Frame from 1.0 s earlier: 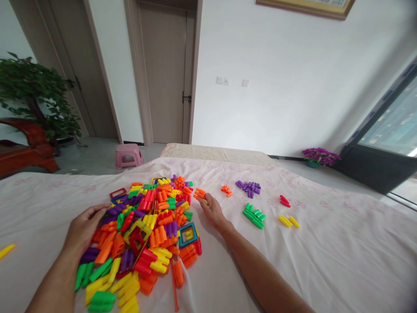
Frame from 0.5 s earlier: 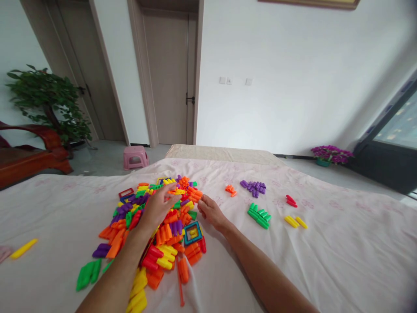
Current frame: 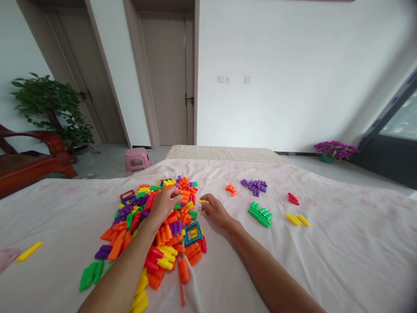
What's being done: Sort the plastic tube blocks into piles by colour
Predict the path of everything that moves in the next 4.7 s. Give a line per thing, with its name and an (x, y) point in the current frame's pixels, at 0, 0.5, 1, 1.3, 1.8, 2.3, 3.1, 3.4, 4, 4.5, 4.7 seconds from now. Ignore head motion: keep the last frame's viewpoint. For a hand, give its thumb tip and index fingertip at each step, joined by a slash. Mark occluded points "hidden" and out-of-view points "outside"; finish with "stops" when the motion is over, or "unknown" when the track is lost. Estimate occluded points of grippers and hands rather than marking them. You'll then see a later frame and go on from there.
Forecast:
orange ribbed tube block: (199, 194) (205, 194) (210, 193) (232, 188) (225, 192) stops
orange tube block: hidden hidden hidden hidden (192, 190) (194, 190) (233, 188) (231, 188) (231, 188) hidden hidden
orange tube block: hidden hidden hidden hidden hidden hidden hidden hidden (193, 197) (234, 186) (232, 187)
left hand: (184, 196)/(182, 196) (152, 188)/(152, 182) (119, 210)/(120, 206) (119, 208)/(120, 205) stops
right hand: (201, 202)/(200, 200) (199, 207)/(195, 203) (212, 196)/(209, 192) (235, 188)/(233, 184) (207, 193)/(204, 189) (201, 187)/(201, 189) (237, 187)/(237, 184) (203, 199)/(199, 198) (197, 199)/(194, 196) (236, 189)/(235, 182) (217, 194)/(213, 189)

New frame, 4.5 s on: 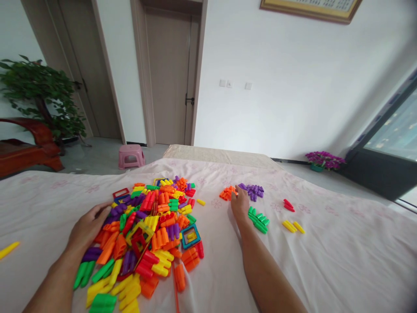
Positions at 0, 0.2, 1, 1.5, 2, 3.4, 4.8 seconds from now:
orange tube block: hidden hidden (186, 210) (230, 191) (230, 191) (230, 191) hidden
short orange tube block: hidden hidden hidden hidden (182, 211) (238, 205) (238, 205)
red ribbed tube block: (191, 203) (191, 203) (191, 203) (191, 203) (191, 203) (191, 203) (253, 196)
right hand: (234, 193)/(234, 186) (216, 197)/(212, 192) (191, 211)/(189, 210) (232, 192)/(231, 188) (189, 211)/(185, 213) (199, 202)/(196, 201) (258, 198)/(255, 196)

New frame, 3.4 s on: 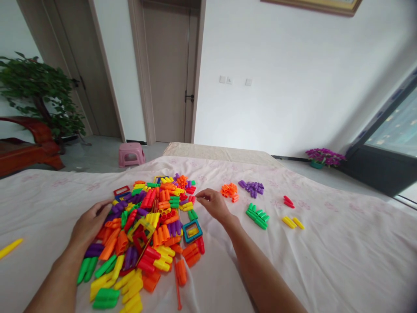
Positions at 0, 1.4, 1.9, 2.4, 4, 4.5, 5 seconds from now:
red ribbed tube block: (192, 199) (253, 193) (287, 204) stops
red tube block: (201, 246) (201, 246) (201, 246) (201, 246) (229, 204) (287, 201) (290, 203)
right hand: (200, 199)/(196, 198) (258, 194)/(255, 193) (262, 202)/(261, 191) (236, 198)/(232, 188) (229, 209)/(225, 202) (283, 202)/(287, 197) (213, 229)/(211, 226)

